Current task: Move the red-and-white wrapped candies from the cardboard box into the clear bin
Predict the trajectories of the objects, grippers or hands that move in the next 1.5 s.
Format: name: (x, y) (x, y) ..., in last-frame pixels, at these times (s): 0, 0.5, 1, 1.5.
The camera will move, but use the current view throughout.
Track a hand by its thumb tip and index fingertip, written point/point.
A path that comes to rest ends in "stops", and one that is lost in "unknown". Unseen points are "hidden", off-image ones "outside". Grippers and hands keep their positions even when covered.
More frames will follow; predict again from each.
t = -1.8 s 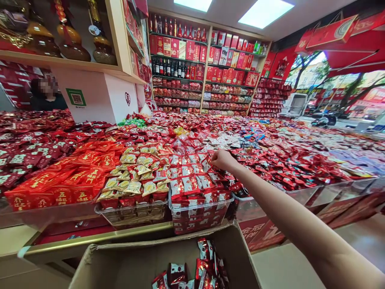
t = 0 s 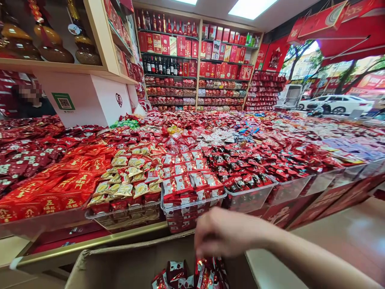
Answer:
red-and-white wrapped candy: hidden hidden (177, 282) (178, 264)
right hand: (198, 246)/(194, 251) outside (189, 277)/(193, 280) (183, 243)/(185, 258)

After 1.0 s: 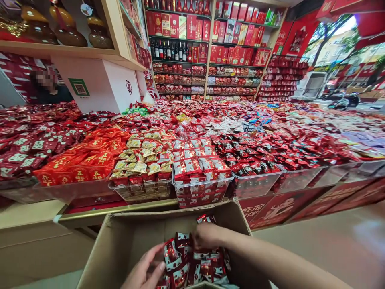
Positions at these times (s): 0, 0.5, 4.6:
red-and-white wrapped candy: (184, 242) (187, 225) hidden
right hand: (194, 240)/(198, 243) (192, 210)/(193, 222) (197, 234)/(193, 234)

